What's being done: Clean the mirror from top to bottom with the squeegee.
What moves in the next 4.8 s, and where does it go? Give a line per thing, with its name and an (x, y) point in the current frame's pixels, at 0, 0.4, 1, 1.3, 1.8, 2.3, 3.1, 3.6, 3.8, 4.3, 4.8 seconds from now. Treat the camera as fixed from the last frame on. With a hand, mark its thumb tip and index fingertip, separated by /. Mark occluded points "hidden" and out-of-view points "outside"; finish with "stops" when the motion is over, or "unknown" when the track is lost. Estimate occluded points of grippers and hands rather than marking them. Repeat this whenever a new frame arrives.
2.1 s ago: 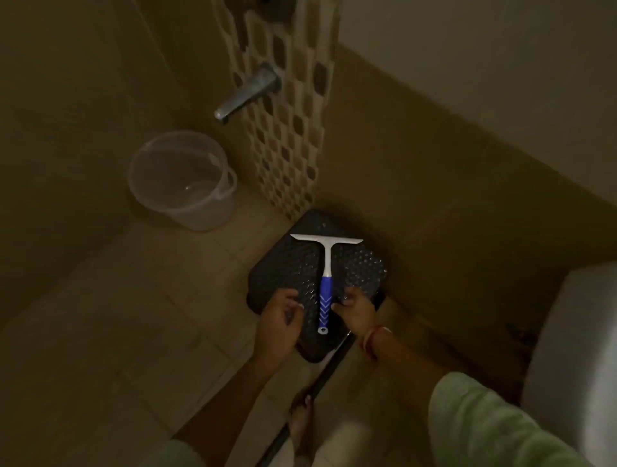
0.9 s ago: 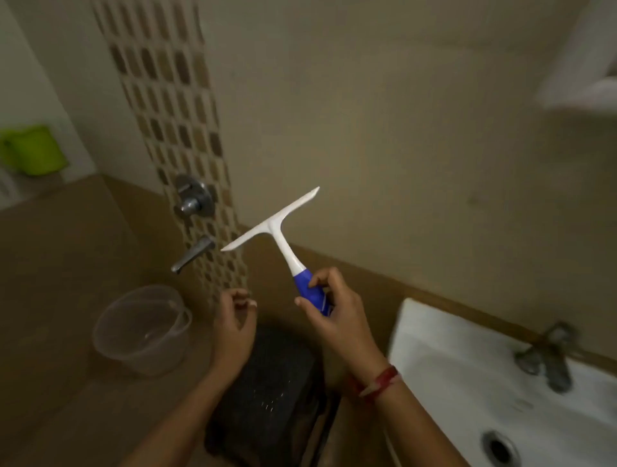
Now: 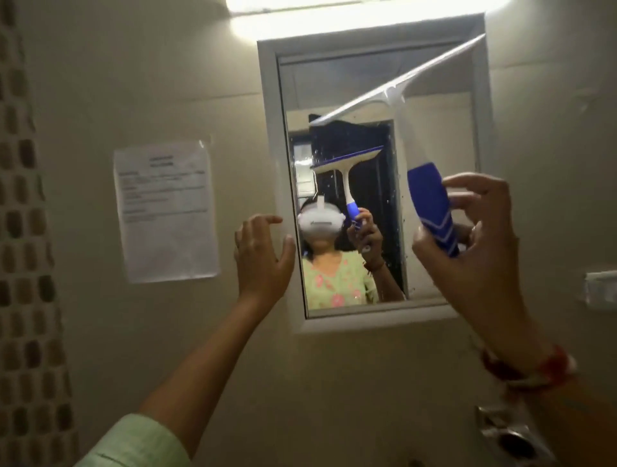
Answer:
white squeegee with blue handle: (416, 154) (374, 98) (351, 111) (359, 108) (357, 110) (361, 135) (362, 195) (364, 216) (360, 190) (355, 209) (363, 224)
left hand: (288, 235)/(277, 221) (286, 179)/(275, 149) (281, 181)/(273, 154) (281, 182)/(273, 154) (281, 185)/(274, 158) (282, 185)/(273, 157) (282, 190)/(273, 163) (281, 190)/(273, 162) (281, 190)/(272, 164) (281, 191)/(273, 166) (283, 199)/(277, 180)
right hand: (410, 227)/(439, 186) (368, 139)/(385, 104) (340, 150)/(357, 117) (351, 146)/(367, 114) (349, 151)/(366, 116) (353, 177)/(368, 145) (357, 240)/(371, 206) (354, 265)/(368, 229) (351, 237)/(366, 202) (342, 256)/(360, 221) (347, 271)/(362, 237)

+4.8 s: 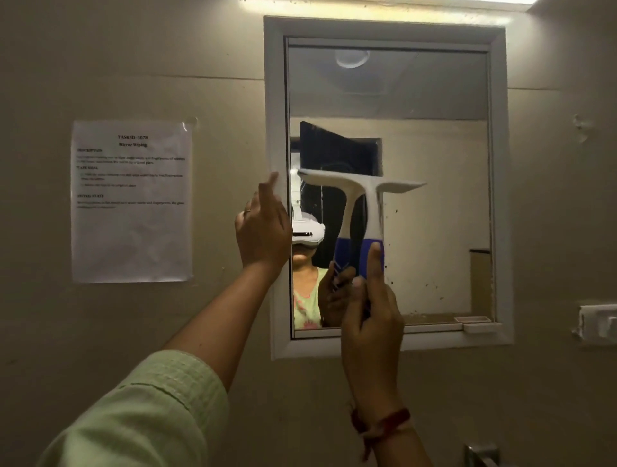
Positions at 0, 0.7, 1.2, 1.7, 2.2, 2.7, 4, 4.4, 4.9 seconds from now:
white squeegee with blue handle: (374, 232) (372, 305) (370, 325) (375, 340) (372, 350) (374, 350) (378, 388) (383, 384) (378, 401)
left hand: (277, 197)/(272, 173) (274, 202)/(269, 183) (274, 203)/(270, 183) (273, 202)/(269, 182) (273, 204)/(270, 184) (273, 213)/(270, 189) stops
right hand: (352, 287)/(374, 248) (349, 370)/(373, 325) (347, 383)/(371, 344) (356, 400)/(379, 360) (356, 410)/(378, 371) (362, 409)/(382, 371) (362, 442)/(384, 407) (364, 436)/(388, 408) (361, 456)/(381, 421)

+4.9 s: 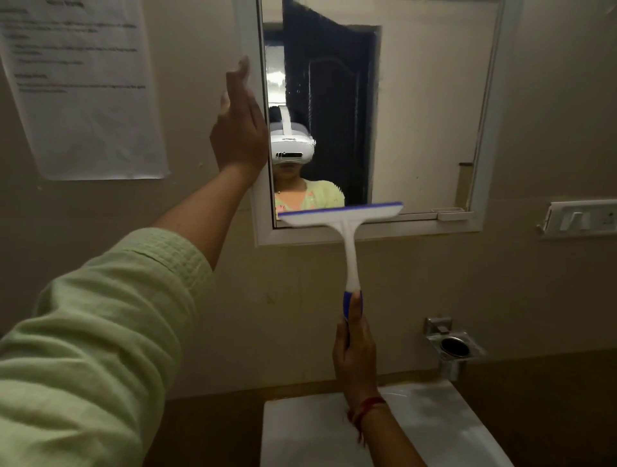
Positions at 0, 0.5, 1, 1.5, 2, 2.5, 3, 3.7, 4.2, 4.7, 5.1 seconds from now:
white squeegee with blue handle: (352, 276) (349, 282) (426, 72) outside outside outside (421, 1) (414, 89) (415, 115) (409, 128) (409, 92)
right hand: (335, 318)/(353, 289) (333, 326)/(352, 298) (402, 144)/(433, 96) outside (409, 18)/outside (404, 45)/outside (402, 74)/(437, 18) (396, 150)/(423, 108) (397, 177)/(425, 136) (390, 191)/(415, 152) (393, 157)/(423, 113)

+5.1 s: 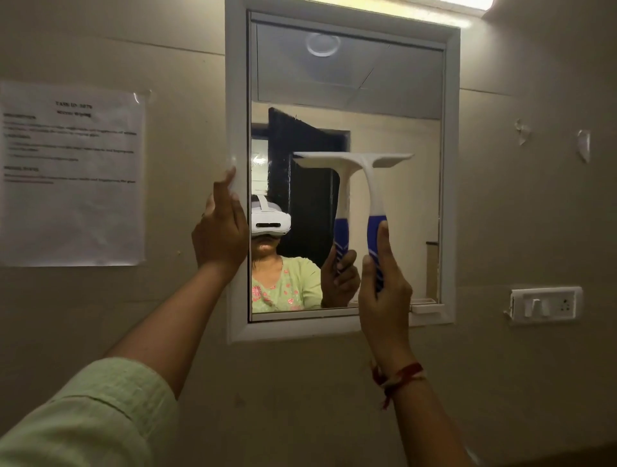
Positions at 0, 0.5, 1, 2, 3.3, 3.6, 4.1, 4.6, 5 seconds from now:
white squeegee with blue handle: (376, 206) (387, 223) (381, 239) (372, 267) (374, 328) (374, 346) (378, 374) (382, 378) (383, 361)
right hand: (366, 258)/(390, 224) (368, 274)/(394, 240) (375, 295)/(389, 257) (368, 327)/(380, 289) (360, 386)/(380, 353) (357, 401)/(378, 369) (364, 432)/(381, 397) (368, 443)/(387, 406) (368, 420)/(388, 387)

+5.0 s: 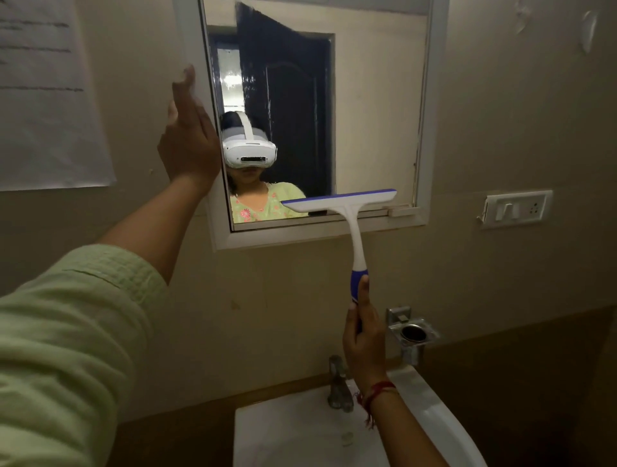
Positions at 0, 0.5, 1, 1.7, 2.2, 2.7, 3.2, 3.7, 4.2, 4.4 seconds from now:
white squeegee with blue handle: (359, 256) (376, 175) outside outside outside (397, 19) (393, 70) (395, 97) (392, 122) (392, 127)
right hand: (345, 305)/(362, 276) (373, 229)/(392, 198) (398, 50)/(425, 2) (396, 21)/outside (398, 57)/(421, 14) (390, 78)/(408, 41) (383, 126)/(400, 91) (388, 151)/(403, 115) (383, 176)/(396, 142) (382, 181)/(398, 146)

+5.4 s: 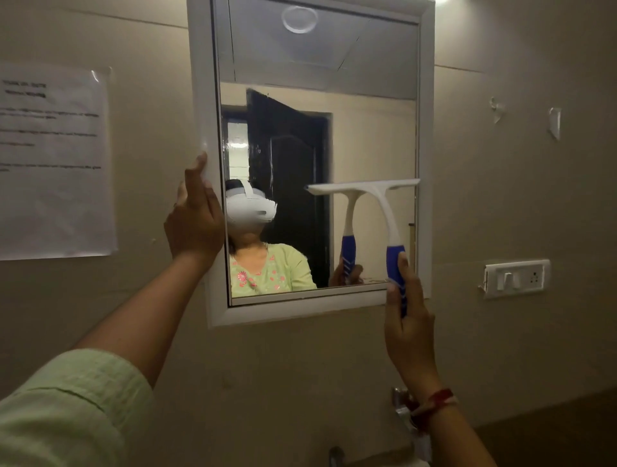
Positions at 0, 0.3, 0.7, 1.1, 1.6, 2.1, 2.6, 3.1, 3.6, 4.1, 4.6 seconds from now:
white squeegee with blue handle: (394, 236) (389, 287) (388, 271) (383, 274) (383, 275) (383, 292) (386, 315) (392, 331) (393, 348) (388, 350) (387, 351)
right hand: (390, 290)/(402, 256) (386, 345)/(398, 310) (379, 326)/(393, 293) (372, 324)/(388, 294) (365, 322)/(382, 295) (365, 337)/(384, 313) (368, 365)/(383, 335) (376, 382)/(391, 355) (380, 403)/(396, 368) (376, 407)/(394, 375) (376, 409)/(392, 372)

